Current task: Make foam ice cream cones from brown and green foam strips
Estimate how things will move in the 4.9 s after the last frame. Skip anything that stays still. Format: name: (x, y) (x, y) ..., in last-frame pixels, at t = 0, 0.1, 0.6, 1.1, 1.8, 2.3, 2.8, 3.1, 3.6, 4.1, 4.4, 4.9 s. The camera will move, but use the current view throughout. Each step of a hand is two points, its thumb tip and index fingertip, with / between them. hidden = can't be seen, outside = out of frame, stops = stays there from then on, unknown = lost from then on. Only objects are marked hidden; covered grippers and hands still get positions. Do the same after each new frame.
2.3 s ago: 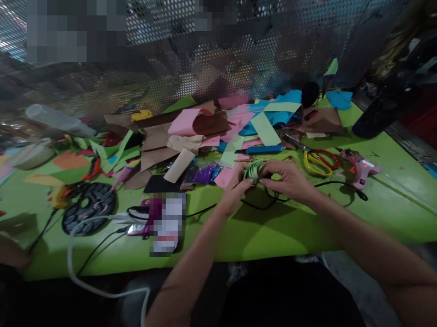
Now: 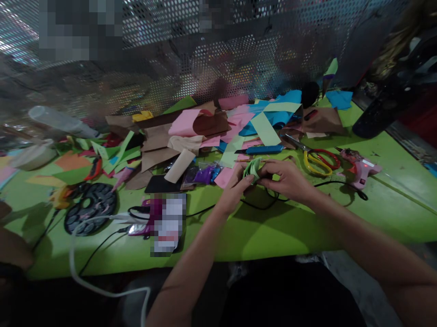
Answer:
left hand: (254, 175)/(253, 174) (255, 175)/(254, 173) (256, 176)/(256, 172) (251, 176)/(254, 172) (254, 176)/(257, 169) (256, 181)/(257, 171) (257, 183)/(257, 170) (255, 183)/(257, 171) (253, 183)/(257, 170) (251, 184)/(259, 174) (249, 183)/(260, 175) (255, 185)/(260, 171)

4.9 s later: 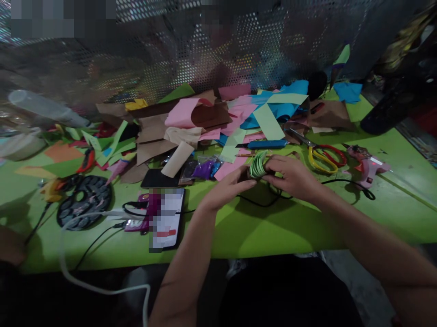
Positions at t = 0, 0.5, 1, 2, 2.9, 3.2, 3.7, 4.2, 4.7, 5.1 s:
light green foam strip bundle: (258, 165) (259, 166) (258, 165) (257, 166) (257, 167) (256, 166) (256, 165) (255, 167) (253, 168) (253, 174)
left hand: (258, 182)/(263, 167) (255, 175)/(261, 172) (254, 175)/(260, 169) (248, 174)/(257, 175) (255, 175)/(259, 169) (254, 175)/(259, 169) (257, 177)/(260, 165) (252, 178)/(257, 165) (251, 180)/(256, 170) (254, 182)/(256, 167)

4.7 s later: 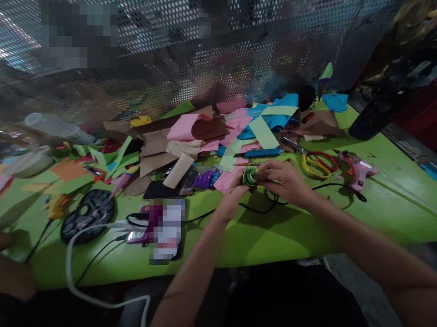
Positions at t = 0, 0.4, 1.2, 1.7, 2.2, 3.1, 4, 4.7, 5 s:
light green foam strip bundle: (251, 176) (250, 182) (263, 200) stops
brown foam cone: hidden hidden (232, 169) (241, 172) (244, 173) (251, 175) (256, 180) stops
pink hot glue gun: (359, 168) (359, 168) (359, 168) (359, 168) (385, 165) (331, 163) (298, 176) stops
left hand: (249, 188)/(253, 178) (251, 189)/(252, 175) (242, 174)/(235, 166) (251, 178)/(242, 169) (251, 181)/(244, 171) (255, 184)/(250, 174) (253, 190)/(253, 182) stops
right hand: (258, 181)/(252, 184) (261, 180)/(257, 183) (290, 170)/(279, 160) (371, 169)/(376, 179) (370, 167)/(381, 172) (316, 181)/(316, 172) (290, 190)/(284, 180) (287, 191)/(279, 177) (287, 192)/(277, 176)

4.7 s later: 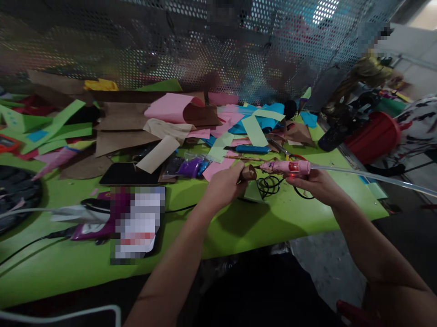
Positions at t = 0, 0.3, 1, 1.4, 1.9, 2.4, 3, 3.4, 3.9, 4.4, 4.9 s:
left hand: (244, 182)/(243, 177) (244, 181)/(244, 176) (241, 181)/(242, 175) (241, 179)/(241, 174) (241, 176)/(241, 172) (241, 177)/(242, 171) (242, 176)/(242, 173) (244, 178)/(242, 176) (241, 175)/(244, 170) stops

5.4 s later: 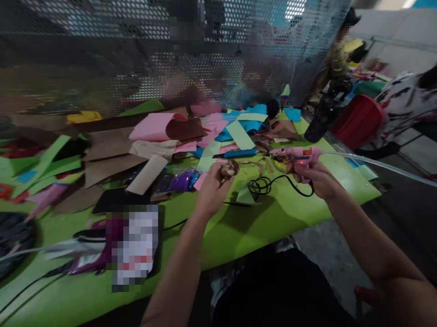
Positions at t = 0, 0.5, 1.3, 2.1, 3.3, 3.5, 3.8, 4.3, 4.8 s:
light green foam strip bundle: (245, 195) (245, 195) (245, 195) (244, 183) (247, 175) (248, 177) (248, 182) (247, 175) (251, 177)
brown foam cone: (229, 170) (227, 169) (233, 181) (228, 173) (224, 173) (226, 173) (229, 175) stops
pink hot glue gun: (300, 157) (321, 158) (314, 161) stops
left hand: (231, 175)/(230, 171) (237, 176)/(233, 167) (241, 187)/(237, 186) (244, 179)/(244, 178) (244, 176)/(239, 180) (244, 178)/(239, 182) (249, 180)/(244, 182) (251, 181)/(243, 187) (250, 182)/(243, 188)
right hand: (291, 166)/(287, 168) (314, 156)/(315, 171) (253, 205)/(253, 204) (264, 175)/(254, 181) (247, 183)/(246, 167) (246, 185)/(246, 172) (248, 183)/(253, 178) (247, 179)/(246, 169) (248, 179)/(249, 175)

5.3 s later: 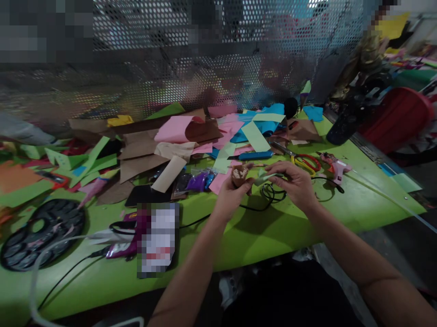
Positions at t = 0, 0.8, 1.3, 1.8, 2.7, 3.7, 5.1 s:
brown foam cone: (238, 175) (248, 179) (250, 179) (252, 178) (251, 180) (246, 180) (241, 183)
left hand: (257, 179)/(253, 168) (255, 183)/(253, 181) (254, 184)/(253, 178) (254, 184)/(253, 175) (257, 185)/(261, 174) (254, 185)/(249, 170) (245, 184)/(243, 177)
right hand: (268, 177)/(268, 175) (270, 176)/(267, 175) (266, 173)/(262, 173) (265, 170)/(262, 171) (261, 173)/(259, 174) (256, 174)/(252, 174) (270, 176)/(271, 178)

